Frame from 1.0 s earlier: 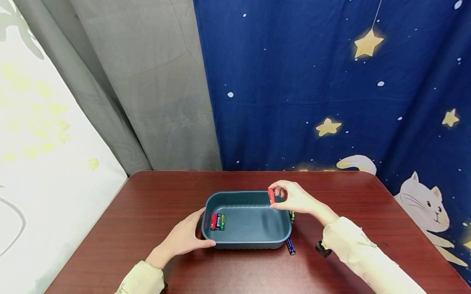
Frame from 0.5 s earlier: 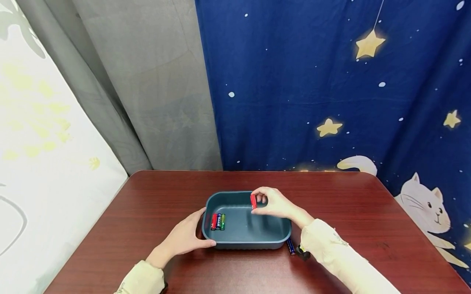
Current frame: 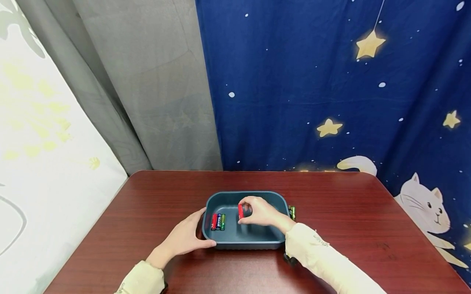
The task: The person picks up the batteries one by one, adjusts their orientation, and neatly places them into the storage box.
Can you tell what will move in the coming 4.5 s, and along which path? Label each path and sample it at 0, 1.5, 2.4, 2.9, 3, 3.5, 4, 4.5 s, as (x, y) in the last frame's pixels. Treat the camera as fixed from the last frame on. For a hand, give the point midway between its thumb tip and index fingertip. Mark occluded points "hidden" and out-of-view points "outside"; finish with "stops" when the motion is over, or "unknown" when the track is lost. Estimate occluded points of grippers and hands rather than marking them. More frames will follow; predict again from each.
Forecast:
red battery: (241, 212) (227, 220) stops
right hand: (234, 215) (219, 224) (240, 204) (282, 204) (289, 210) (293, 238) (288, 247) (289, 249)

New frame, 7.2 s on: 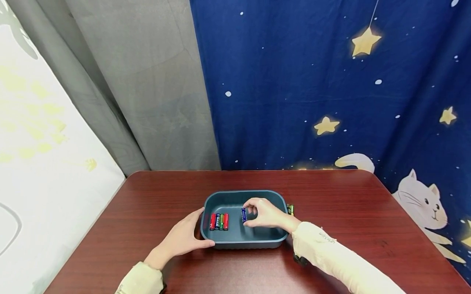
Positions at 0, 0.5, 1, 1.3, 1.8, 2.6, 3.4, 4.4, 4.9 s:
dark blue battery: (244, 215) (238, 218) (235, 220) (232, 221) stops
right hand: (239, 218) (234, 219) (230, 223) (227, 224) (225, 223) (227, 220) (258, 209) (290, 208) (289, 212)

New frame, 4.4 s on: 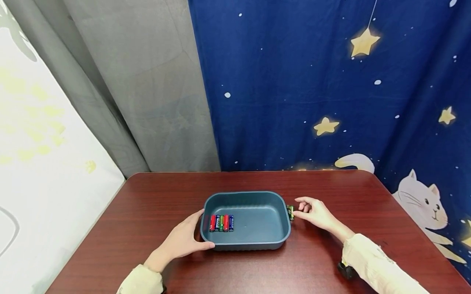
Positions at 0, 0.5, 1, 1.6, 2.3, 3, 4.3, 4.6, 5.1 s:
green battery: (291, 213) (291, 213) (292, 212) (293, 213) (297, 208) (292, 200) (262, 208) (256, 209) (246, 215)
right hand: (290, 208) (289, 213) (288, 216) (289, 217) (293, 211) (287, 203) (257, 210) (251, 211) (241, 218)

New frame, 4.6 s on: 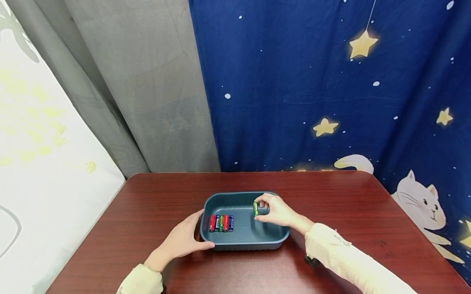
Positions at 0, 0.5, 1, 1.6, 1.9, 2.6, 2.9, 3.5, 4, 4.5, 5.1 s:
green battery: (255, 209) (246, 215) (238, 219) (234, 223) stops
right hand: (251, 211) (240, 218) (233, 222) (229, 225) (228, 226) (233, 217) (241, 209) (274, 193) (290, 203) (286, 215) (284, 216)

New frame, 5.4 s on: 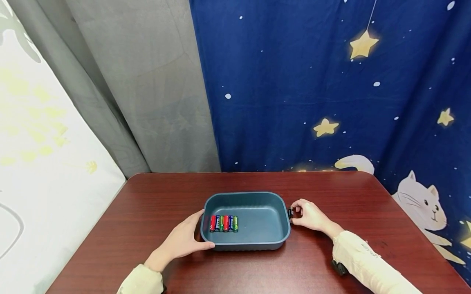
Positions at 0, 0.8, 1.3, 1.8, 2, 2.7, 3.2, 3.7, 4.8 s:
black battery: (290, 214) (296, 202) (290, 196) (274, 200) (266, 203) (250, 212) (244, 216) (240, 222) (240, 223)
right hand: (288, 216) (293, 204) (286, 197) (269, 201) (262, 204) (245, 214) (240, 218) (235, 225) (247, 207)

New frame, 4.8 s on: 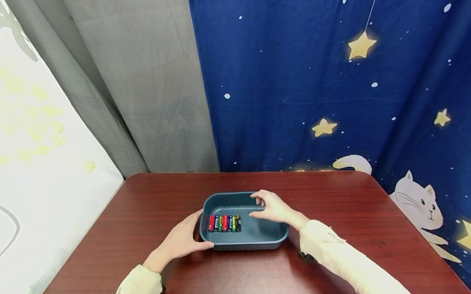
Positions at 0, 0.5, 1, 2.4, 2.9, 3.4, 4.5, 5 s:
blue and white battery with yellow tip: hidden hidden hidden (291, 217) (297, 201) (282, 202) (247, 214) (242, 220)
right hand: (246, 207) (276, 197) (289, 214) (287, 219) (292, 204) (278, 205) (242, 218) (238, 224)

